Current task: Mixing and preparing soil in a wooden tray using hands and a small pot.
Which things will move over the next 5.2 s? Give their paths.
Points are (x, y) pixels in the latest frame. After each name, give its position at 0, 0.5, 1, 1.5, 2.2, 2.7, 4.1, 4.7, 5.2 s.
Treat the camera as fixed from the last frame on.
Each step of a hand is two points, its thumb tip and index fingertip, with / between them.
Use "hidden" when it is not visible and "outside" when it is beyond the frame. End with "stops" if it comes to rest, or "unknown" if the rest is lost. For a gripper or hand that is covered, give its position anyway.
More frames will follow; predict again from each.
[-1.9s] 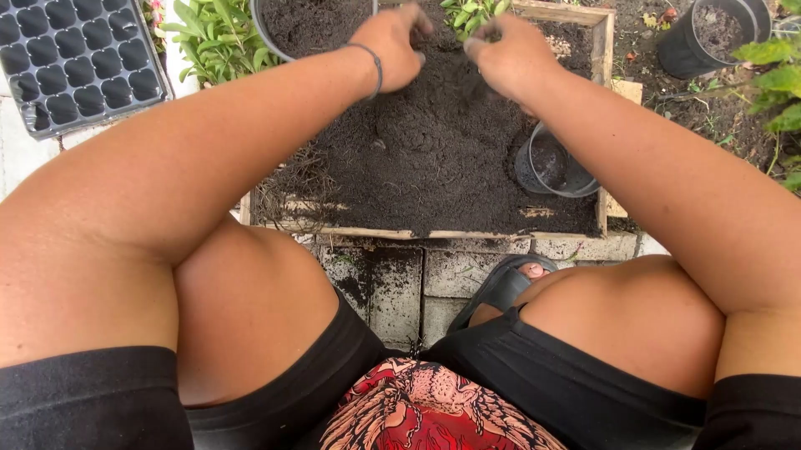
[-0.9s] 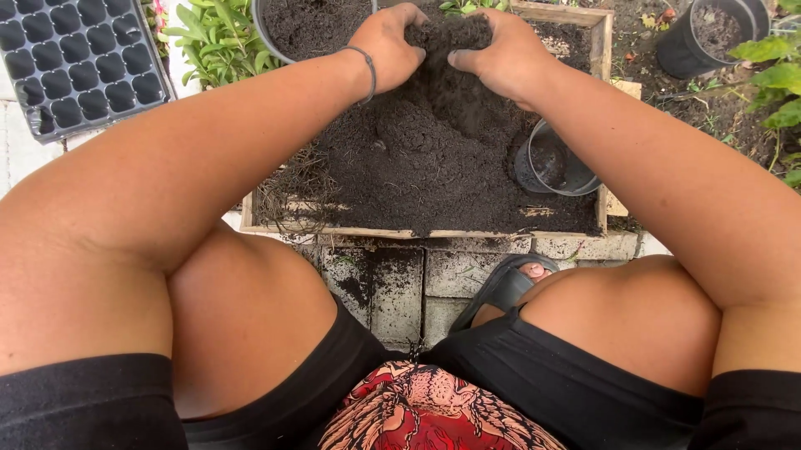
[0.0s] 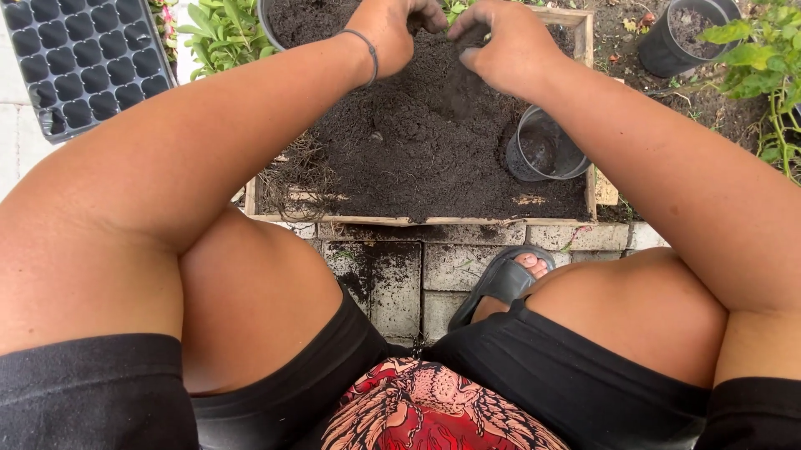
small dark plastic pot: (546, 146) (546, 146) (546, 146) (546, 146) (546, 146) (546, 146) (546, 146) (549, 148) (483, 132)
dark potting soil: (444, 56) (428, 71) (422, 76) (440, 47) (429, 135) (435, 50) (384, 89) stops
left hand: (407, 34)/(437, 28) (418, 89)/(411, 28) (408, 98)/(414, 70) (413, 60)/(433, 41) (429, 68)/(416, 54) (423, 82)/(440, 50) (421, 55)/(433, 43) (414, 61)/(434, 56) (465, 77)/(458, 74)
right hand: (467, 54)/(451, 40) (444, 65)/(428, 17) (423, 103)/(416, 70) (443, 66)/(442, 41) (443, 71)/(475, 65) (425, 74)/(430, 62) (467, 70)/(446, 62) (537, 124)/(501, 124) (501, 96)/(501, 97)

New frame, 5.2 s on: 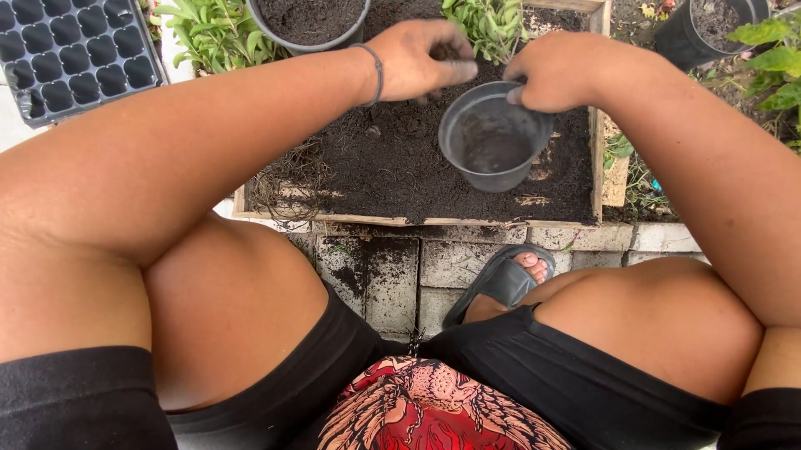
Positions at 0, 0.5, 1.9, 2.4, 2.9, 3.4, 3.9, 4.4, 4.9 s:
small dark plastic pot: (494, 136) (414, 161) (339, 152) (355, 171) (529, 22) (534, 128) (559, 139) (583, 114) (583, 114)
leafy seedling with roots: (487, 27) (487, 27) (487, 27) (487, 27) (487, 27) (487, 27) (487, 27) (499, 34) (516, 61)
left hand: (477, 71)/(469, 67) (410, 112)/(424, 106) (348, 90)/(336, 119) (326, 123)/(332, 133) (326, 159)/(337, 167) (362, 117)/(358, 125) (375, 113)/(368, 86) (386, 163)/(414, 67) (380, 152)/(402, 71)
right hand: (514, 92)/(513, 93) (440, 107)/(433, 106) (389, 190)/(393, 189) (421, 195)/(398, 193) (554, 42)/(539, 9) (558, 112)/(540, 108) (564, 122)/(570, 124) (439, 128)/(435, 111) (517, 138)/(525, 134)

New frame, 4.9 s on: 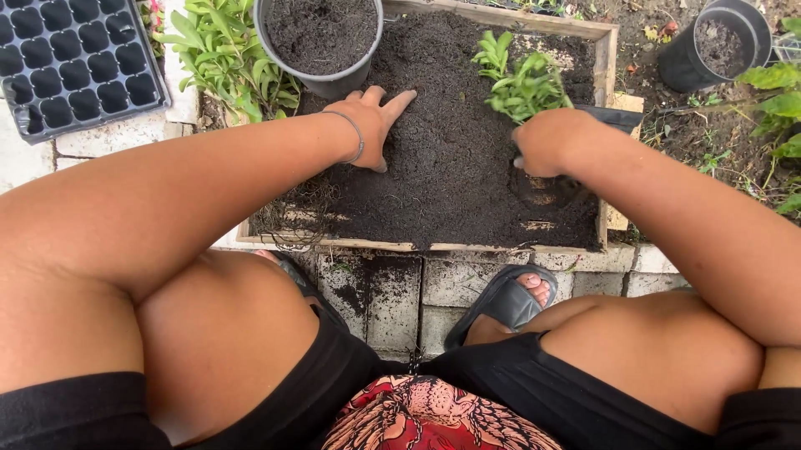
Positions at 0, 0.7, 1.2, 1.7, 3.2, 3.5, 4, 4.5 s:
leafy seedling with roots: (523, 85) (518, 103) stops
dark potting soil: (441, 150) (440, 143) (444, 118) (452, 89) (423, 139) (422, 136) (440, 102) (447, 95)
left hand: (385, 172)/(408, 92) (422, 192)/(427, 93) (417, 134)/(429, 110) (399, 98)/(426, 74) (406, 189)/(419, 88) (405, 167)/(411, 110) (409, 123)/(400, 111) (396, 120)/(415, 86)
right hand: (523, 159)/(530, 155) (417, 164)/(468, 121) (442, 153)/(448, 117) (461, 114)/(472, 76) (426, 187)/(433, 92) (416, 171)/(429, 106) (457, 135)/(458, 115) (481, 126)/(472, 75)

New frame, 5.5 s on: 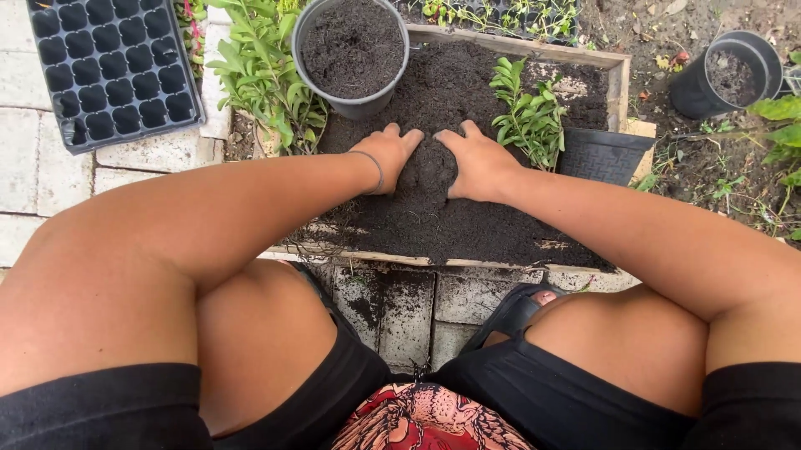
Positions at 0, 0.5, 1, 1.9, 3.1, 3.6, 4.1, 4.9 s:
dark potting soil: (429, 165) (449, 122) (464, 123) (436, 167) (465, 127) (446, 170) (446, 170) (446, 140)
left hand: (389, 188)/(413, 137) (402, 122)/(426, 96) (411, 119)/(424, 102) (411, 197)/(434, 126) (385, 123)/(433, 118) (366, 160)/(412, 148) (404, 180)/(419, 116) (392, 151)/(410, 134)
right hand: (449, 194)/(439, 134) (476, 157)/(473, 103) (509, 147)/(500, 111) (455, 201)/(448, 132) (507, 138)/(499, 101) (491, 141)/(474, 124) (481, 190)/(466, 117) (468, 158)/(466, 125)

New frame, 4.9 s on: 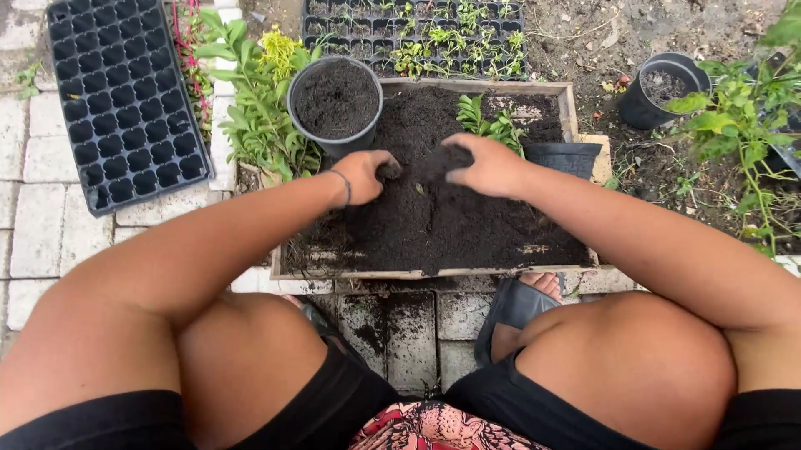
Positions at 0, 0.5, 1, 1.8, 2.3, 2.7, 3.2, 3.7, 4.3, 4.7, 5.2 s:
dark potting soil: (425, 169) (423, 169) (413, 177) (425, 207) (425, 207) (425, 207) (417, 214) (424, 178) (429, 152) (430, 197) (435, 211)
left hand: (382, 186)/(396, 170) (397, 181)/(405, 164) (413, 198)/(410, 173) (416, 167)/(418, 162) (412, 168)/(414, 163) (391, 202)/(402, 180) (399, 245)/(412, 169) (395, 188)/(409, 166) (399, 163)/(407, 161) (395, 232)/(413, 150) (422, 257)/(419, 173)
right hand: (447, 182)/(442, 155) (445, 170)/(433, 151) (425, 186)/(415, 172) (439, 178)/(427, 151) (423, 166)/(424, 159) (482, 112)/(475, 120) (436, 248)/(424, 176) (442, 200)/(436, 180) (442, 157)/(443, 128) (459, 238)/(463, 165) (419, 227)/(464, 188)

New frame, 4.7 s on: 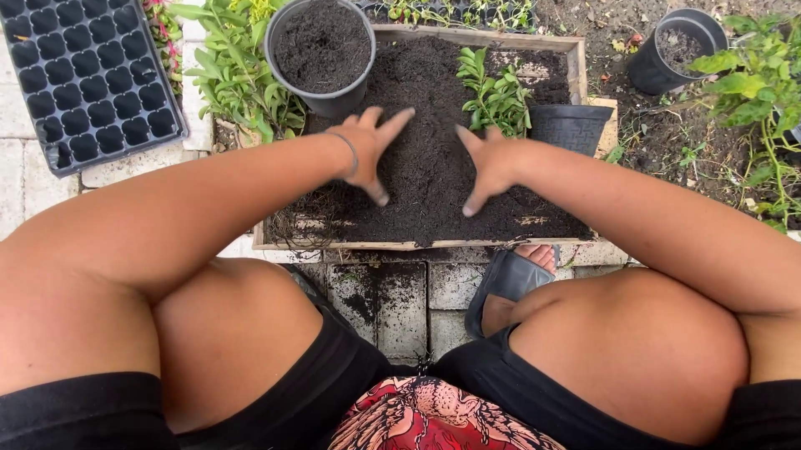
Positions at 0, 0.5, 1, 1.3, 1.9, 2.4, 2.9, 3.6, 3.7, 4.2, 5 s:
dark potting soil: (425, 162) (430, 179) (427, 127) (428, 113) (425, 152) (425, 152) (410, 179) (411, 149) (419, 134) (424, 116) (426, 140)
left hand: (387, 201)/(408, 110) (415, 227)/(413, 136) (400, 134)/(420, 115) (399, 137)/(411, 85) (376, 145)/(398, 105) (387, 158)/(409, 117) (382, 235)/(409, 137) (392, 153)/(405, 133) (391, 144)/(408, 122) (416, 133)/(410, 124) (405, 160)/(417, 111)
right hand: (455, 209)/(462, 128) (412, 195)/(462, 153) (427, 154)/(432, 136) (429, 142)/(440, 92) (437, 251)/(401, 250) (444, 218)/(427, 215) (449, 234)/(398, 183) (437, 159)/(413, 136) (440, 148)/(419, 127) (435, 124)/(441, 120) (421, 168)/(432, 121)

